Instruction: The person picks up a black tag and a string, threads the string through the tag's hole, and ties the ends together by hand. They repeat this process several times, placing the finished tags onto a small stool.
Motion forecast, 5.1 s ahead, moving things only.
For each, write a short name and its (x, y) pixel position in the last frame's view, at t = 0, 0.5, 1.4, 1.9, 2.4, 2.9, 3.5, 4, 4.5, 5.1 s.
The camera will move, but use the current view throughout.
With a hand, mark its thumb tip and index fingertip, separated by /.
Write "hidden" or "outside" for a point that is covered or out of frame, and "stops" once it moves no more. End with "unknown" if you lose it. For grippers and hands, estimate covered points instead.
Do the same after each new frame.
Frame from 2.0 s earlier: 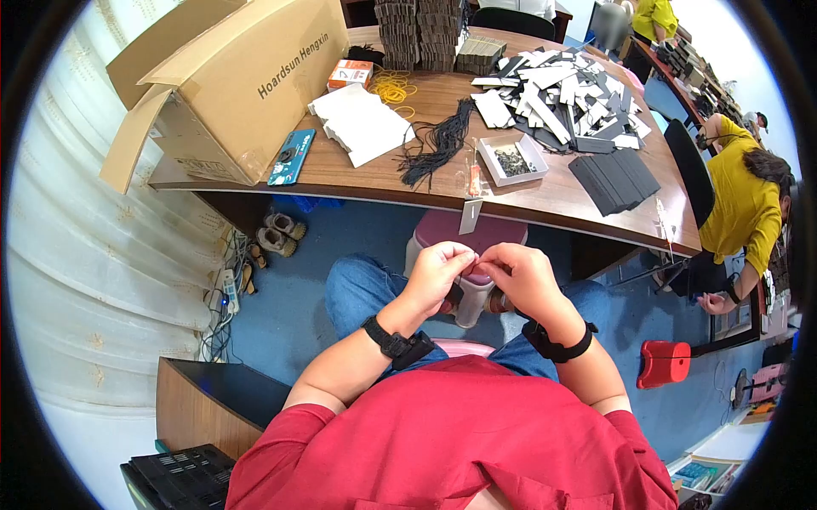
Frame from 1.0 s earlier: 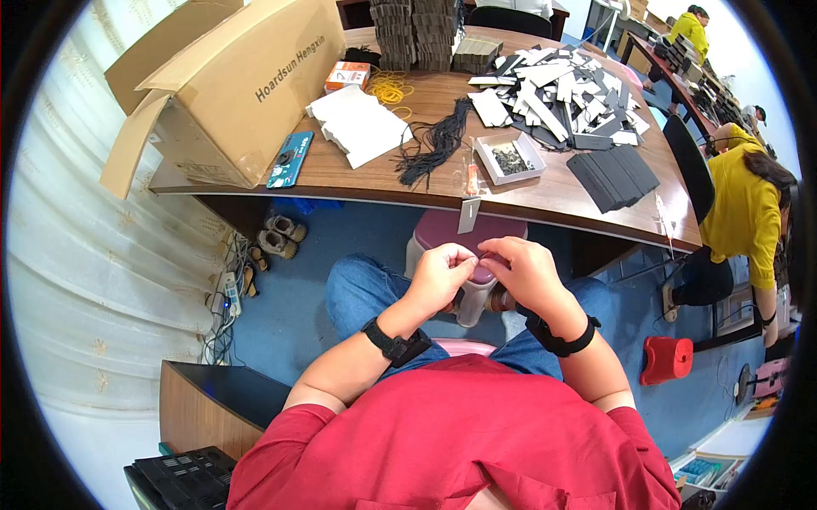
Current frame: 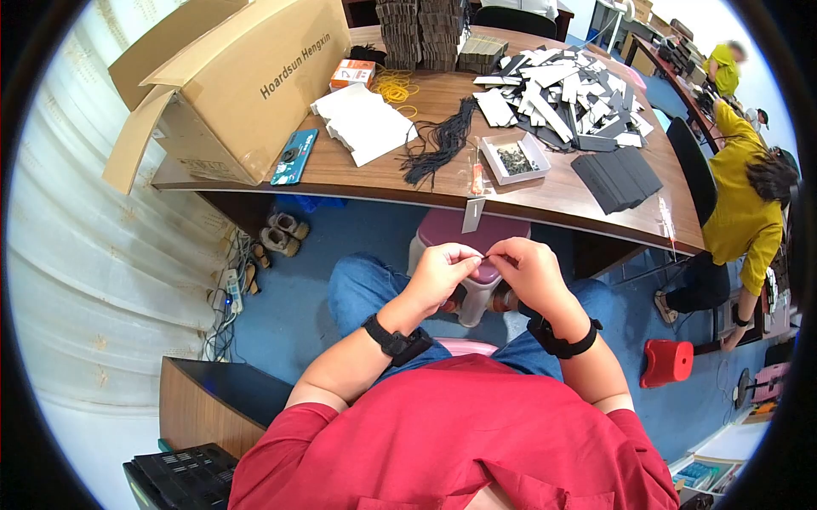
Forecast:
thin black string: (485, 258) (488, 254) (486, 272) (491, 271) (485, 265) (485, 263) (487, 250) (495, 254) (502, 249) (504, 243)
left hand: (479, 260)/(482, 259) (480, 254)/(480, 253) (484, 275)/(483, 272) (485, 273)/(488, 270) (484, 268)/(483, 264) (483, 266)/(483, 262) (481, 253)/(485, 251) (487, 258)/(488, 256) (493, 250)/(494, 248) (490, 242)/(491, 241)
right hand: (494, 260)/(494, 255) (499, 258)/(499, 255) (494, 274)/(496, 271) (498, 267)/(494, 276) (493, 260)/(492, 272) (487, 267)/(489, 268) (495, 261)/(496, 253) (501, 259)/(504, 257) (518, 244)/(508, 243) (537, 228)/(528, 226)

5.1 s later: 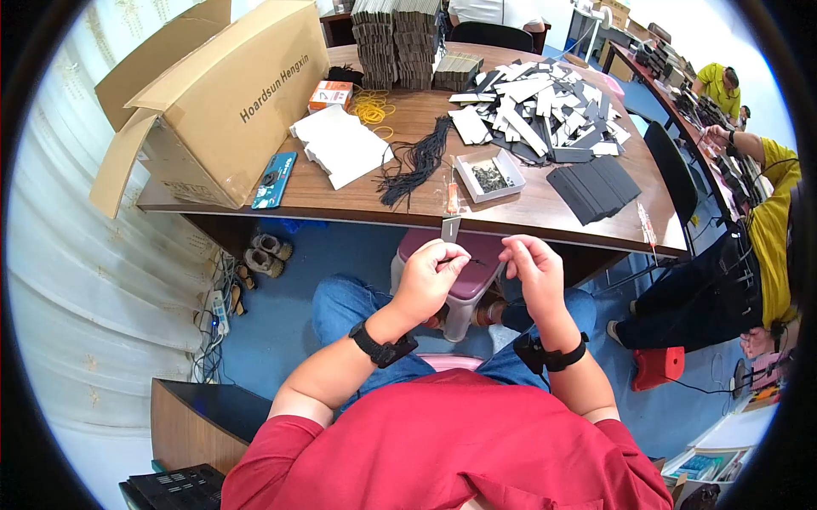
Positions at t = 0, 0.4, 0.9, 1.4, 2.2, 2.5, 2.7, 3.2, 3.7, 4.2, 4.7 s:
thin black string: (479, 261) (479, 262) (464, 264) (449, 276) (438, 265) (460, 269) (457, 259) (454, 257) (455, 258) (445, 251) (449, 240)
left hand: (465, 261)/(465, 260) (469, 260)/(468, 259) (450, 263)/(456, 257) (452, 278)/(460, 262) (437, 263)/(436, 268) (429, 235)/(433, 236) (447, 243)/(449, 241) (442, 246)/(444, 244) (452, 246)/(454, 245) (452, 246)/(458, 251) (452, 247)/(459, 252)
right hand: (511, 245)/(502, 243) (489, 262)/(489, 265) (488, 270)/(487, 274) (450, 287)/(451, 276) (443, 272)/(437, 253) (456, 255)/(455, 255) (454, 251)/(455, 253) (457, 246)/(454, 250) (458, 250)/(456, 253) (466, 239)/(459, 220) (457, 238)/(456, 225)

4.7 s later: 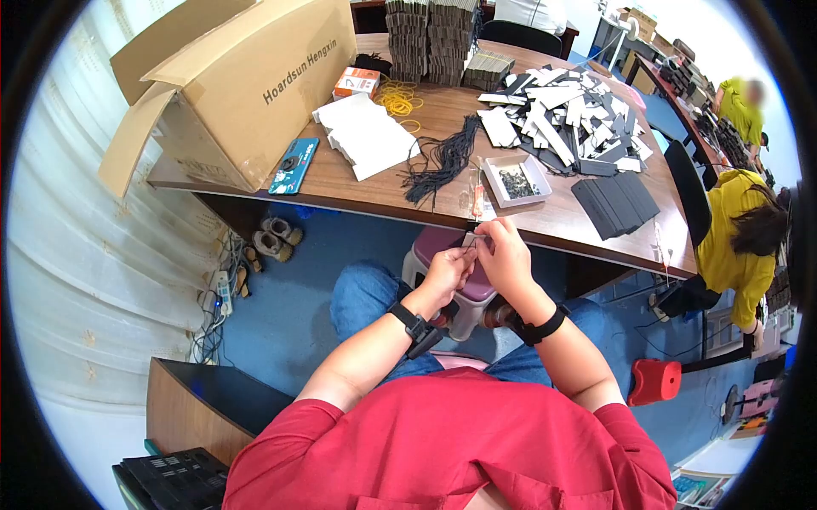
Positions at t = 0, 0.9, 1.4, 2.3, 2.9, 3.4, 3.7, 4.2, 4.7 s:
black and white paper tag: (468, 242) (471, 260) (468, 263) (459, 291) (464, 296) (469, 300) (479, 297) (464, 305) (458, 285)
thin black string: (472, 244) (473, 251) (473, 258) (461, 271) (475, 283) (486, 294) (495, 283) (515, 274) (488, 283)
left hand: (474, 251)/(480, 256) (468, 266)/(475, 271) (465, 269)/(471, 274) (454, 263)/(459, 262) (459, 278)/(472, 273) (479, 301)/(486, 294) (484, 296)/(495, 261) (487, 306)/(499, 297) (467, 295)/(487, 264)
right hand: (482, 243)/(482, 230) (477, 242)/(477, 244) (475, 242)/(474, 245) (473, 291)/(460, 271) (475, 283)/(472, 279) (505, 303)/(506, 299) (501, 279)/(497, 280) (543, 251)/(536, 257) (563, 264)/(559, 270)

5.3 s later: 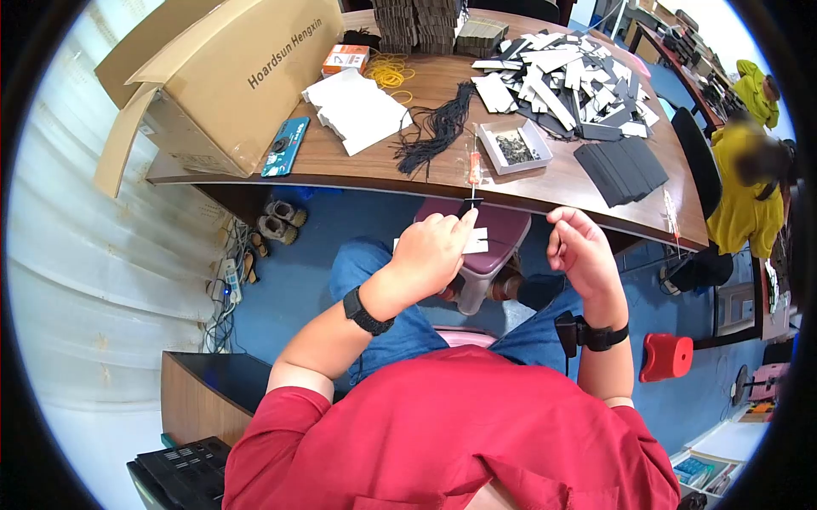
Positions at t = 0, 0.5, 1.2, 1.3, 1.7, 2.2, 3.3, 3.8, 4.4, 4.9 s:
black and white paper tag: (468, 208) (468, 208) (468, 208) (468, 208) (468, 208) (468, 208) (458, 219) (467, 231) (468, 224) (473, 201)
thin black string: (483, 240) (490, 243) (499, 241) (493, 240) (491, 253) hidden hidden hidden hidden hidden
left hand: (456, 250)/(471, 212) (462, 248)/(474, 212) (463, 243)/(477, 208) (462, 245)/(475, 209) (468, 263)/(486, 223) (379, 174)/(371, 148) (433, 241)/(428, 235) (430, 217)/(426, 205) (425, 184)/(422, 182) (427, 187)/(426, 182)
right hand: (561, 224)/(552, 225) (491, 232)/(487, 248) (513, 226)/(510, 236) (522, 221)/(518, 225) (489, 258)/(491, 270) (603, 114)/(601, 116) (476, 232)/(473, 217) (471, 230)/(472, 231) (471, 224)/(473, 231) (442, 219)/(445, 223)

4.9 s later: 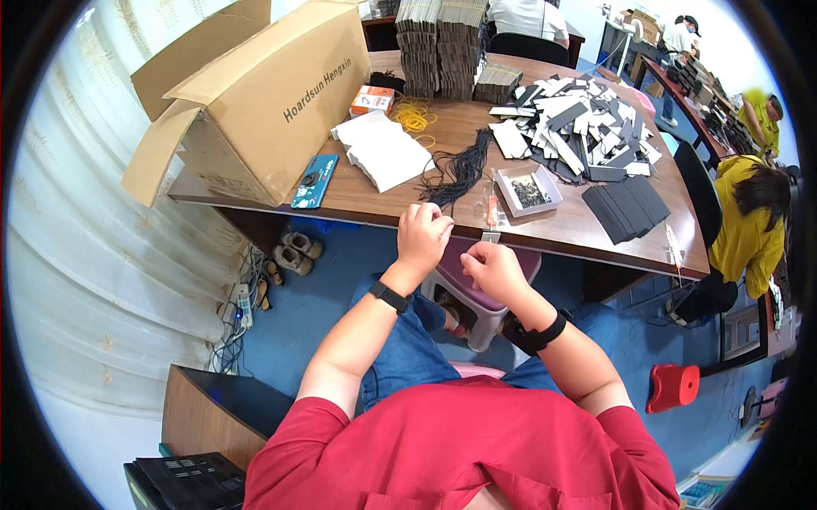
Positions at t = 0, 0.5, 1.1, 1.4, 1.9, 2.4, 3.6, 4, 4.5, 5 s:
thin black string: (451, 213) (451, 229) (473, 235) (491, 293) (493, 272) (494, 258) (502, 247) (493, 264) (497, 271) (499, 271)
left hand: (450, 227)/(449, 223) (451, 234)/(453, 229) (472, 218)/(476, 203) (466, 214)/(472, 196) (502, 260)/(512, 261) (495, 253)/(494, 256) (496, 252)/(498, 250) (490, 268)/(491, 264) (492, 272)/(496, 271) (494, 274)/(499, 274)
right hand: (463, 256)/(466, 261) (454, 229)/(456, 234) (472, 246)/(469, 248) (489, 352)/(483, 354) (507, 282)/(512, 278) (532, 193)/(536, 188) (524, 247)/(518, 252) (516, 272)/(507, 254) (511, 267)/(503, 253) (501, 276)/(502, 263)

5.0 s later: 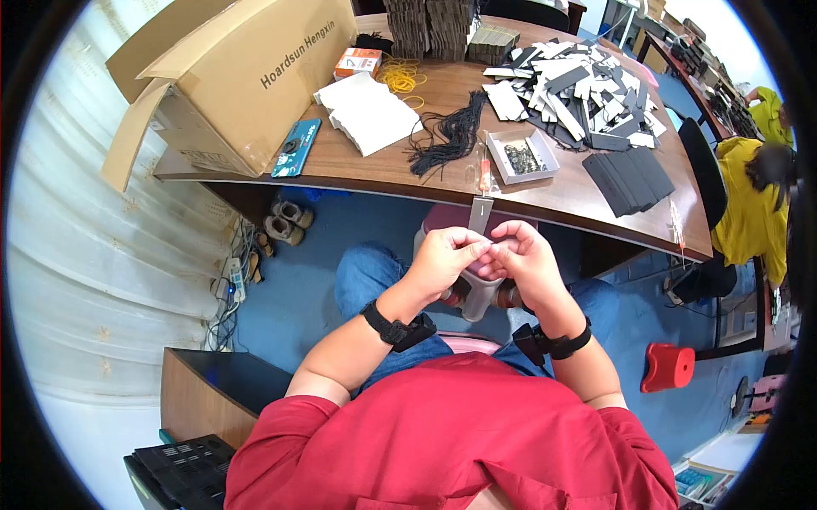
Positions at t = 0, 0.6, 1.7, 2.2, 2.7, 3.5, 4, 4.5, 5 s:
thin black string: (492, 242) (490, 244) (383, 177) (441, 227) (484, 247) (491, 249) (491, 243) (496, 243) (493, 250)
left hand: (485, 245)/(491, 245) (484, 240)/(486, 244) (377, 183)/(383, 186) (436, 221)/(439, 223) (481, 246)/(483, 249) (483, 250)/(484, 250) (483, 245)/(485, 244) (494, 243)/(497, 240) (492, 254)/(493, 250)
right hand: (493, 247)/(494, 233) (512, 235)/(502, 223) (496, 270)/(488, 275) (498, 269)/(483, 259) (491, 253)/(490, 229) (501, 257)/(501, 238) (507, 245)/(506, 244) (503, 253)/(506, 250) (500, 253)/(504, 250)

